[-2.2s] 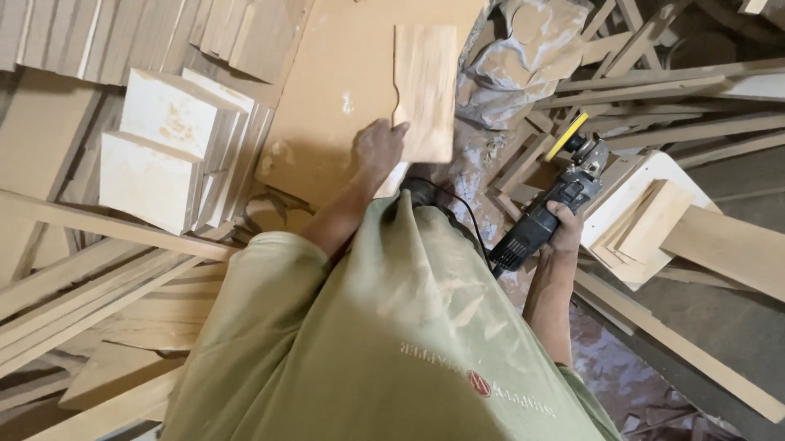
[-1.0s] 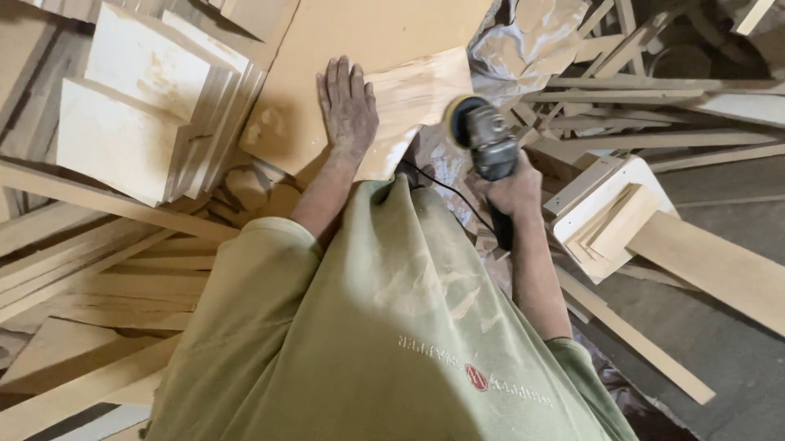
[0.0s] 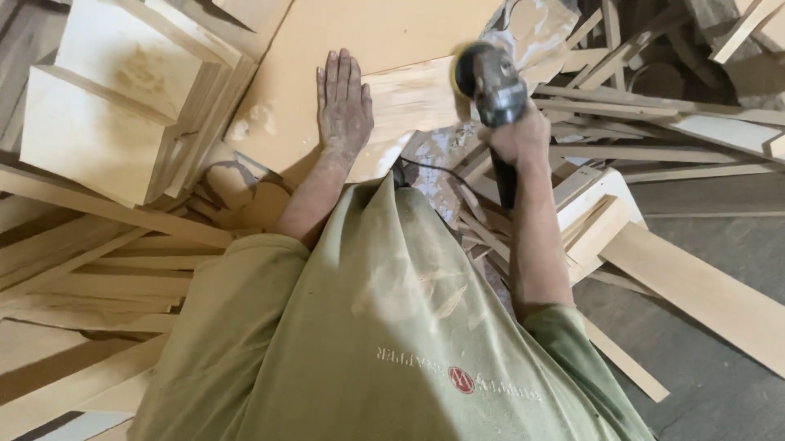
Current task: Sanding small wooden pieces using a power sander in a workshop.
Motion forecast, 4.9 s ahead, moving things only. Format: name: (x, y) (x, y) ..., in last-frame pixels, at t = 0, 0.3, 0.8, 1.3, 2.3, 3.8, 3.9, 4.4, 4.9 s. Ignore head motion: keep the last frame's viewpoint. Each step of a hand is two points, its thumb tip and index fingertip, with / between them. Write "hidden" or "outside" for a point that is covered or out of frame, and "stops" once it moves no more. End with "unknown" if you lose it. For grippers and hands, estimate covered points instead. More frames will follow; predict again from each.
black power sander with yellow disc: (499, 100) (488, 149) (497, 158) (501, 160) (508, 202) (493, 87) (487, 89) (501, 105) (490, 112)
left hand: (368, 88)/(352, 56) (369, 89)/(352, 58) (368, 89)/(352, 58) (365, 88)/(351, 58) (430, 79)/(431, 57) (366, 89)/(350, 56) stops
right hand: (486, 137)/(504, 104) (483, 171)/(498, 150) (481, 183)/(504, 162) (484, 191)/(505, 164) (489, 219)/(497, 211) (487, 123)/(498, 99) (477, 131)/(488, 102) (488, 137)/(507, 110) (481, 144)/(505, 109)

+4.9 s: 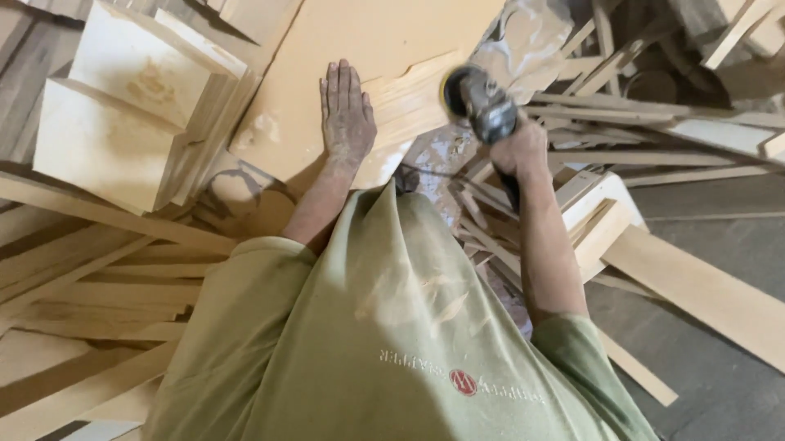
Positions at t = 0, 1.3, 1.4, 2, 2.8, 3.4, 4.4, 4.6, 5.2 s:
black power sander with yellow disc: (491, 116) (517, 153) (519, 161) (530, 206) (469, 145) (479, 97) (500, 131) (474, 148) (506, 143)
pale notched wooden board: (405, 104) (401, 100) (402, 97) (384, 107) (410, 94) stops
left hand: (367, 94)/(351, 65) (363, 95)/(350, 67) (363, 94)/(350, 66) (425, 97)/(412, 51) (372, 89)/(366, 51) stops
right hand: (482, 148)/(505, 113) (496, 176)/(520, 157) (494, 178)/(514, 165) (517, 211)/(520, 205) (469, 176)/(487, 138) (478, 137)/(493, 93) (489, 164)/(505, 137) (478, 181)/(486, 146) (505, 167)/(515, 145)

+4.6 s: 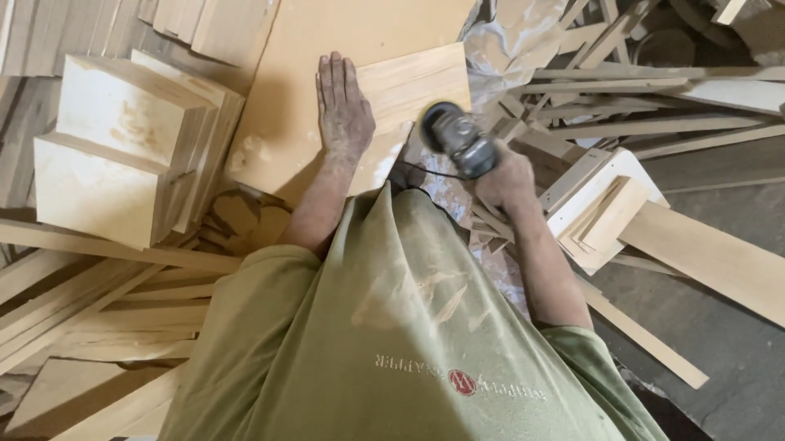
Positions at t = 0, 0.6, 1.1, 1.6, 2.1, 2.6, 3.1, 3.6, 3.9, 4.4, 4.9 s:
black power sander with yellow disc: (466, 147) (499, 138) (467, 148) (536, 185) (542, 193) (534, 181) (529, 189) (527, 184) (529, 175) (539, 186) (538, 189)
pale notched wooden board: (402, 91) (406, 93) (425, 90) (431, 103) (417, 79) outside (258, 29) stops
notched wooden board with dark knot: hidden hidden hidden outside outside outside outside outside (412, 46) (408, 85) (437, 91)
left hand: (361, 98)/(345, 60) (362, 96)/(346, 59) (359, 95)/(347, 60) (415, 112)/(399, 68) (374, 62)/(379, 37) outside outside outside (398, 88)/(384, 70) (381, 4)/outside (376, 55)/(379, 39)
right hand: (473, 180)/(478, 143) (499, 163)/(509, 139) (478, 184)/(480, 147) (527, 186)/(530, 184) (539, 189)/(540, 189) (532, 179)/(531, 177) (524, 183)/(525, 181) (522, 183)/(525, 182) (523, 176)/(526, 177) (530, 188)/(532, 186) (529, 188)/(531, 184)

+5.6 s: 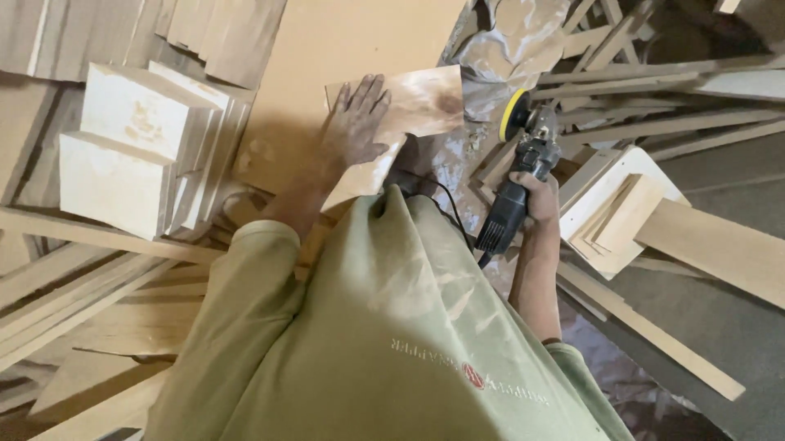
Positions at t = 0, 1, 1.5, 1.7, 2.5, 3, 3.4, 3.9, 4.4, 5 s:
black power sander with yellow disc: (525, 169) (493, 177) (511, 192) (502, 174) (512, 162) (523, 184) (505, 170) (481, 173) (497, 211) (499, 142)
notched wooden board with dark knot: (395, 105) (394, 90) (400, 110) (397, 111) (398, 107) (383, 74) (408, 68) hidden hidden (402, 99)
left hand: (389, 151)/(389, 91) (388, 103)/(367, 63) (393, 150)/(379, 81) (389, 146)/(379, 84) (385, 147)/(378, 82) (396, 124)/(352, 93) (399, 72)/(379, 56) unknown
right hand: (513, 176)/(516, 172) (480, 192)/(481, 182) (494, 206)/(501, 198) (487, 202)/(505, 182) (496, 187)/(521, 166) (510, 199)/(516, 192) (494, 181)/(494, 170) (468, 186)/(471, 178) (487, 223)/(486, 214) (488, 149)/(491, 136)

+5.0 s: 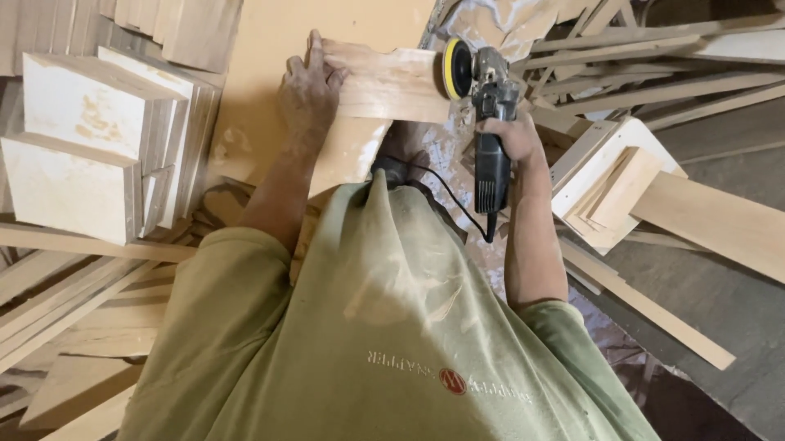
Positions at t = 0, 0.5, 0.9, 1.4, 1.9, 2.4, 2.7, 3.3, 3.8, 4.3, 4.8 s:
black power sander with yellow disc: (492, 120) (477, 188) (489, 190) (426, 125) (425, 85) (459, 115) (472, 87) (463, 108) (494, 109) (535, 100) (539, 166)
left hand: (348, 74)/(313, 34) (348, 71)/(311, 32) (350, 83)/(306, 55) (343, 72)/(317, 40) (344, 71)/(320, 38) (341, 72)/(316, 38) (343, 72)/(321, 39) (344, 69)/(319, 39) (343, 70)/(321, 39) (340, 68)/(321, 42) (360, 129)/(352, 145)
right hand: (480, 128)/(483, 113) (463, 200)/(468, 191) (473, 204)/(480, 195) (439, 158)/(449, 129) (435, 118)/(438, 84) (459, 143)/(469, 119) (475, 121)/(484, 93) (462, 147)/(475, 114) (483, 140)/(502, 115) (516, 117)/(526, 102) (533, 166)/(539, 158)

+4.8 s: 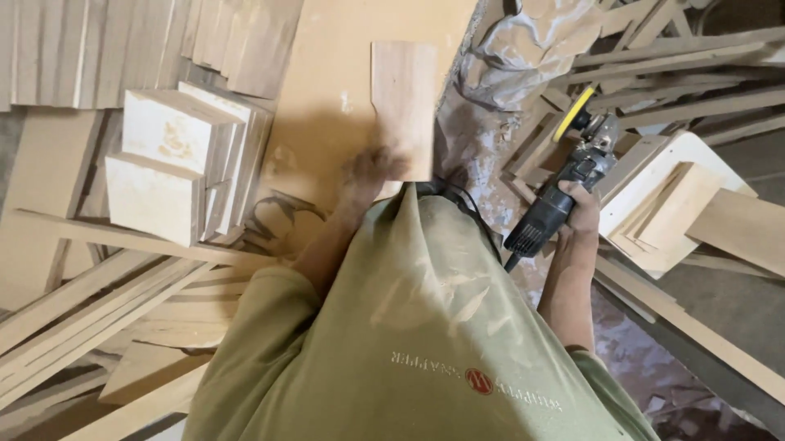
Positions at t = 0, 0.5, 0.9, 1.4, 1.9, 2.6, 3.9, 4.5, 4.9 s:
black power sander with yellow disc: (567, 184) (571, 196) (557, 189) (453, 134) (441, 101) (453, 113) (532, 182) (524, 200) (492, 156)
notched wooden board with dark knot: (402, 110) (407, 114) (388, 115) (398, 112) (394, 114) (396, 111) (395, 110) (393, 93) (392, 109)
left hand: (387, 150)/(381, 164) (429, 99)/(439, 69) (361, 107)/(325, 110) (369, 116)/(347, 93) (369, 115)/(346, 92) (369, 114)/(346, 91) (427, 137)/(415, 90) (406, 86)/(403, 77) (359, 110)/(334, 89)
right hand: (560, 184)/(567, 177) (563, 202)/(561, 191) (543, 193)/(553, 173) (465, 171)/(474, 123) (457, 133)/(458, 83) (470, 147)/(470, 103) (516, 190)/(523, 181) (506, 211)/(511, 201) (480, 188)/(502, 160)

